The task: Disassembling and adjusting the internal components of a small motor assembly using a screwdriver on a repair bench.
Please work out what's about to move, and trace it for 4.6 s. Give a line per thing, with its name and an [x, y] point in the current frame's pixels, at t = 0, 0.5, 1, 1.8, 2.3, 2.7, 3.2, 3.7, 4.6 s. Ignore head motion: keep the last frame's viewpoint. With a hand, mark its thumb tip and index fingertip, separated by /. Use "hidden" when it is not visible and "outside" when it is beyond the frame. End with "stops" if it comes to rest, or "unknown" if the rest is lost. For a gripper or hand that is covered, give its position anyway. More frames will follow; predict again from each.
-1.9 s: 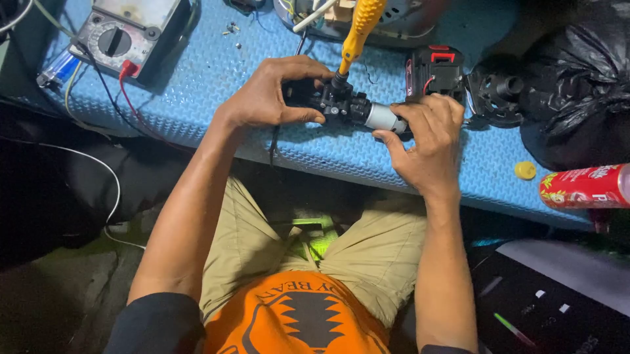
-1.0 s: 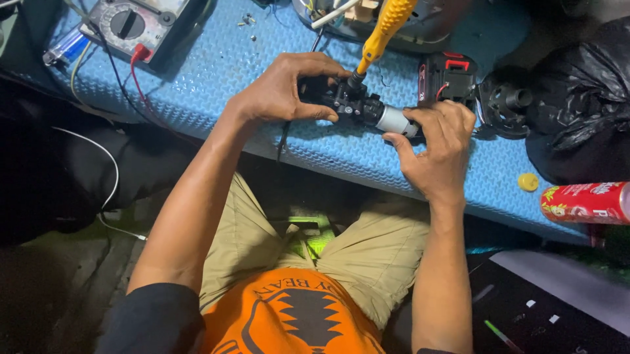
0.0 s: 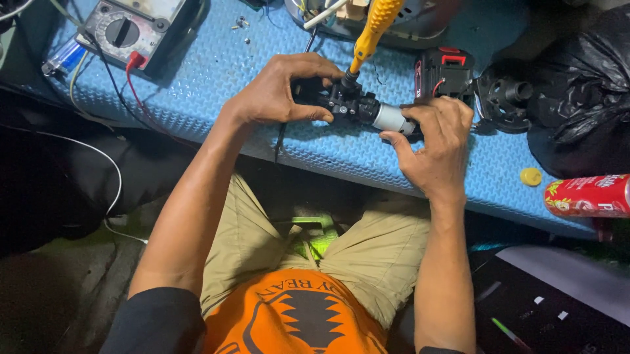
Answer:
yellow-handled screwdriver: [368, 39] [368, 39] [368, 39] [368, 39] [368, 39] [368, 39] [368, 39] [356, 74] [389, 115]
left hand: [332, 120]/[345, 78] [334, 121]/[346, 78] [341, 124]/[349, 73] [341, 130]/[347, 67] [339, 137]/[349, 73] [340, 135]/[349, 68] [341, 132]/[351, 70] stops
right hand: [381, 128]/[405, 114] [380, 130]/[405, 115] [383, 138]/[401, 117] [392, 139]/[401, 119] [381, 144]/[399, 125] [380, 139]/[396, 123] [376, 140]/[392, 121] [352, 95]/[388, 33] [371, 137]/[398, 102]

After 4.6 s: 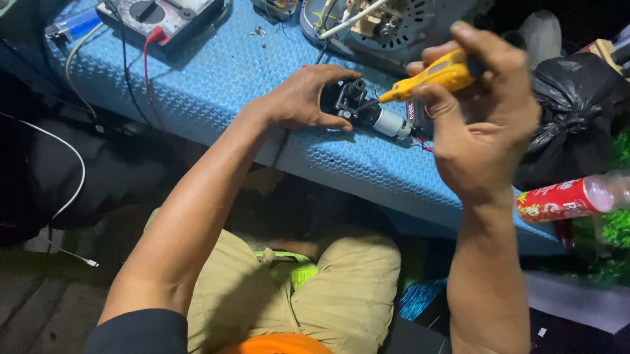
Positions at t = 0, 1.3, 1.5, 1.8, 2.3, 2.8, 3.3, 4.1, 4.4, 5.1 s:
yellow-handled screwdriver: [418, 85] [365, 107] [362, 105] [362, 106] [360, 109] [377, 102] [384, 111] [452, 126] [410, 159] [427, 156]
black and silver motor pump assembly: [364, 110] [353, 105] [349, 103] [350, 103] [348, 101] [355, 104] [357, 105] [364, 106] [363, 107] [360, 99]
left hand: [350, 130]/[361, 74] [350, 132]/[358, 75] [350, 131]/[358, 74] [349, 132]/[358, 75] [350, 131]/[360, 78] [349, 132]/[358, 78] [349, 131]/[359, 76] [354, 115]/[354, 75] [350, 126]/[353, 73] [351, 115]/[347, 70]
right hand: [421, 79]/[458, 35] [398, 68]/[389, 82] [410, 55]/[385, 81] [414, 47]/[397, 94] [384, 74]/[375, 86] [449, 53]/[421, 67] [446, 85]/[425, 96] [493, 143]/[488, 142] [420, 170]/[438, 172] [427, 169]/[439, 171]

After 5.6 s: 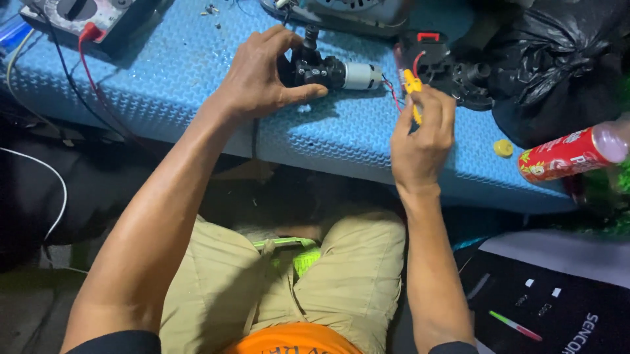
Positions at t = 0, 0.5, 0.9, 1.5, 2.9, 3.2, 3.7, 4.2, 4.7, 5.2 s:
yellow-handled screwdriver: [412, 88] [385, 130] [362, 124] [367, 121] [375, 102] [374, 102] [380, 101] [373, 109] [389, 101] [377, 95]
left hand: [322, 94]/[303, 47] [326, 103]/[311, 51] [328, 86]/[311, 53] [326, 89]/[310, 47] [330, 90]/[314, 58] [329, 92]/[320, 54] [331, 92]/[311, 61] [322, 101]/[312, 50] [325, 104]/[309, 57] [320, 96]/[309, 44]
right hand: [415, 99]/[416, 95] [388, 148]/[401, 147] [364, 142]/[372, 142] [376, 134]/[380, 122] [368, 107]/[364, 93] [367, 110]/[365, 93] [373, 109]/[363, 92] [370, 118]/[366, 96] [399, 109]/[422, 100] [391, 116]/[395, 105]

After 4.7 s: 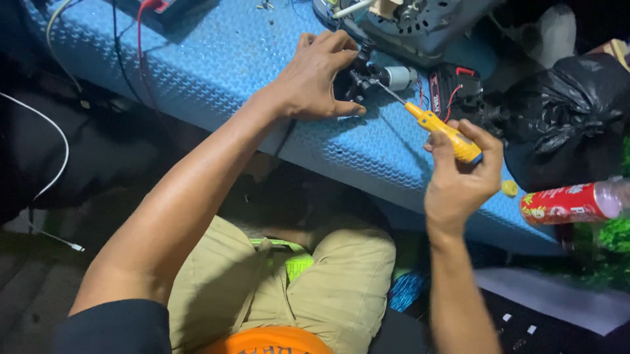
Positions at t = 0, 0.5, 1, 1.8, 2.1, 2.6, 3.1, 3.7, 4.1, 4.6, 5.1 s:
yellow-handled screwdriver: [431, 122] [425, 114] [424, 115] [428, 110] [424, 114] stops
left hand: [361, 113]/[354, 66] [354, 105]/[354, 54] [348, 102]/[355, 61] [347, 98]/[355, 51] [346, 99]/[353, 52] [344, 98]/[354, 55] [345, 100]/[353, 51] [345, 98]/[355, 53] [344, 98]/[353, 55] [345, 99]/[354, 54] [344, 98]/[354, 50]
right hand: [439, 131]/[464, 126] [434, 135]/[443, 126] [438, 128]/[443, 125] [427, 130]/[453, 109] [446, 128]/[448, 124] [450, 129]/[445, 132] [454, 129]/[443, 134] [448, 130]/[439, 132] [438, 131]/[451, 113] [430, 133]/[446, 118] [428, 133]/[440, 123]

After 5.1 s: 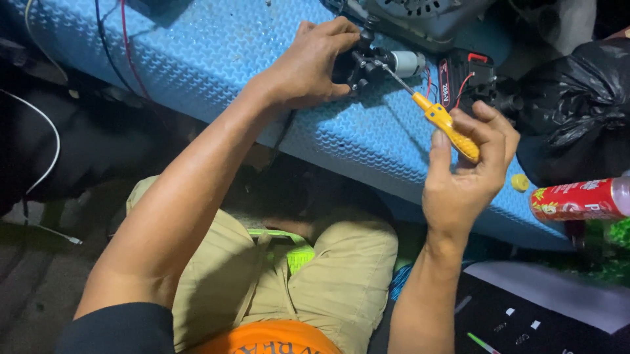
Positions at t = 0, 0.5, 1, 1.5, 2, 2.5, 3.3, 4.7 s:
yellow-handled screwdriver: [436, 114] [436, 115] [435, 115] [451, 116] [476, 127] [430, 88] [422, 74] [345, 259]
right hand: [442, 132]/[455, 122] [442, 136]/[458, 122] [441, 139]/[454, 129] [469, 128]/[485, 128] [540, 96]/[547, 80] [393, 78]/[417, 51] [388, 66]/[403, 42] [349, 227]/[336, 223]

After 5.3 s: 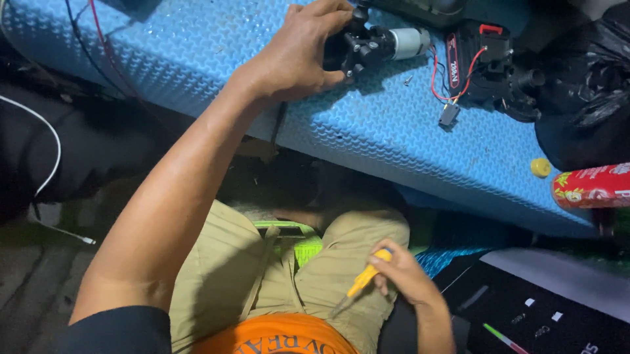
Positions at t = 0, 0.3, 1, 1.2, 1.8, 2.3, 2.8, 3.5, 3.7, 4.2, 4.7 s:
yellow-handled screwdriver: [362, 280] [401, 225] [398, 174] [382, 164] [376, 153] [372, 149] [374, 148] [379, 145] [376, 138] [376, 145] [377, 146]
left hand: [345, 75]/[355, 14] [347, 77]/[358, 16] [358, 71]/[360, 16] [378, 64]/[358, 42] [382, 42]/[354, 40] [383, 39]/[352, 41] [384, 36]/[352, 41] [383, 36]/[357, 38] [383, 33]/[383, 16] [384, 40]/[374, 30] [386, 38]/[363, 40]
right hand: [369, 260]/[371, 258] [405, 247]/[407, 234] [397, 186]/[403, 164] [380, 174]/[388, 154] [375, 163]/[381, 143] [371, 159]/[377, 138] [373, 158]/[380, 139] [388, 147]/[378, 133] [380, 140]/[374, 130] [370, 148]/[375, 130] [384, 149]/[385, 149]

